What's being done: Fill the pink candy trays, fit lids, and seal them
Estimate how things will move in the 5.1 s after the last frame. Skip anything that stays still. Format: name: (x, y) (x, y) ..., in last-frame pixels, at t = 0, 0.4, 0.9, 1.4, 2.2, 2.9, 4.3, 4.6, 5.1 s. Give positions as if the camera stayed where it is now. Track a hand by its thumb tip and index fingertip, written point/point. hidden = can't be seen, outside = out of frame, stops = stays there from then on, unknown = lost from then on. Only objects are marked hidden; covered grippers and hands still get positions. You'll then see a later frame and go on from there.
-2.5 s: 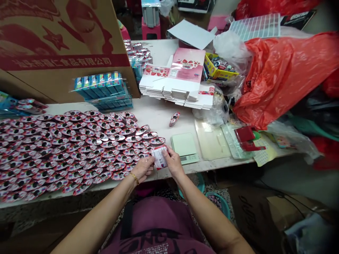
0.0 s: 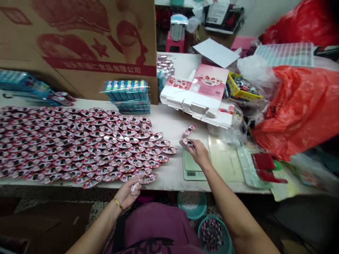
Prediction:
pink candy pouch: (188, 144) (159, 130) stops
pink candy pouch: (189, 131) (190, 128) (190, 154) (198, 162) (198, 162) (197, 160) (124, 187) (167, 174) (194, 163)
handful of white candies: (135, 187) (127, 192) (152, 177) (159, 193) (170, 180) hidden hidden hidden (160, 193)
left hand: (140, 180)/(143, 175) (131, 185)/(133, 178) (153, 170)/(158, 168) (163, 183)/(165, 185) (173, 176)/(177, 175) (168, 175)/(170, 176) (118, 188)/(122, 192) (154, 173)/(157, 175) (166, 183)/(169, 186)
right hand: (189, 147)/(188, 140) (177, 130)/(172, 125) (195, 155)/(193, 148) (164, 195)/(162, 193) (193, 174)/(188, 171) (197, 160)/(198, 152) (119, 195)/(127, 181) (169, 180)/(172, 181) (167, 187)/(165, 186)

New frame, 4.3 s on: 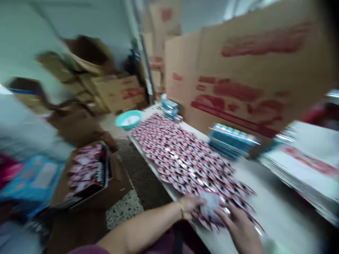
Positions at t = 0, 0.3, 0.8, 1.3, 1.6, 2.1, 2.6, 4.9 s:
pink candy pouch: (211, 207) (255, 245) outside outside outside (300, 249) (263, 206) hidden
handful of white candies: hidden hidden outside (222, 245) (218, 240) (210, 231) (197, 222) (248, 253)
left hand: (209, 203)/(205, 208) (239, 225)/(239, 230) (242, 253)/outside outside outside (218, 225)/(218, 231) (206, 220)/(205, 224) outside/(258, 253)
right hand: (218, 210)/(220, 204) outside outside outside outside outside/(307, 248) outside unknown

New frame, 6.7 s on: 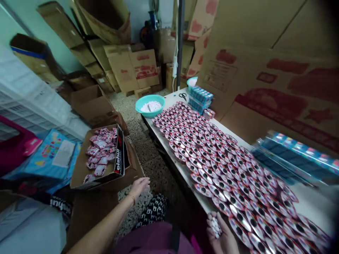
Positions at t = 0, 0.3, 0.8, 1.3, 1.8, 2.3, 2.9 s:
handful of white candies: (215, 227) (175, 147) hidden hidden hidden hidden hidden
teal basin of white candies: (150, 106) (150, 106) (150, 107) (149, 106) (163, 119) (205, 231) outside
metal tweezers: (149, 108) (149, 108) (149, 108) (149, 108) (157, 128) (195, 237) outside
left hand: (148, 177)/(149, 177) (139, 135)/(141, 137) (130, 111)/(132, 112) (119, 116)/(122, 118) unknown
right hand: (215, 214)/(213, 212) (175, 141)/(175, 142) (152, 104)/(155, 107) (148, 109)/(149, 109) (167, 136)/(168, 136) outside outside

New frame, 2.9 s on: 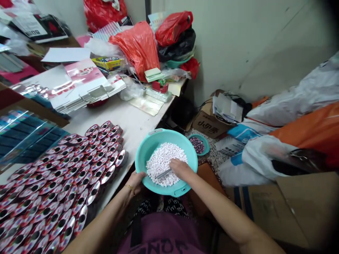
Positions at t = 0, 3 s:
teal basin of white candies: (166, 162) (174, 143)
metal tweezers: (164, 174) (168, 147)
left hand: (147, 177)/(146, 170) (159, 155)/(157, 159)
right hand: (172, 167)/(171, 169) (175, 147)/(173, 148)

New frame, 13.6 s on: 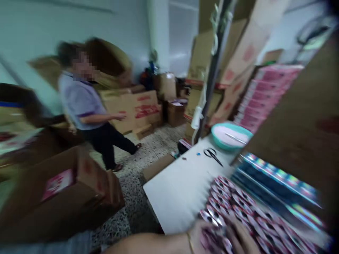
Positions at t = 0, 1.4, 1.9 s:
handful of pink and silver lids: hidden (197, 174) (204, 181)

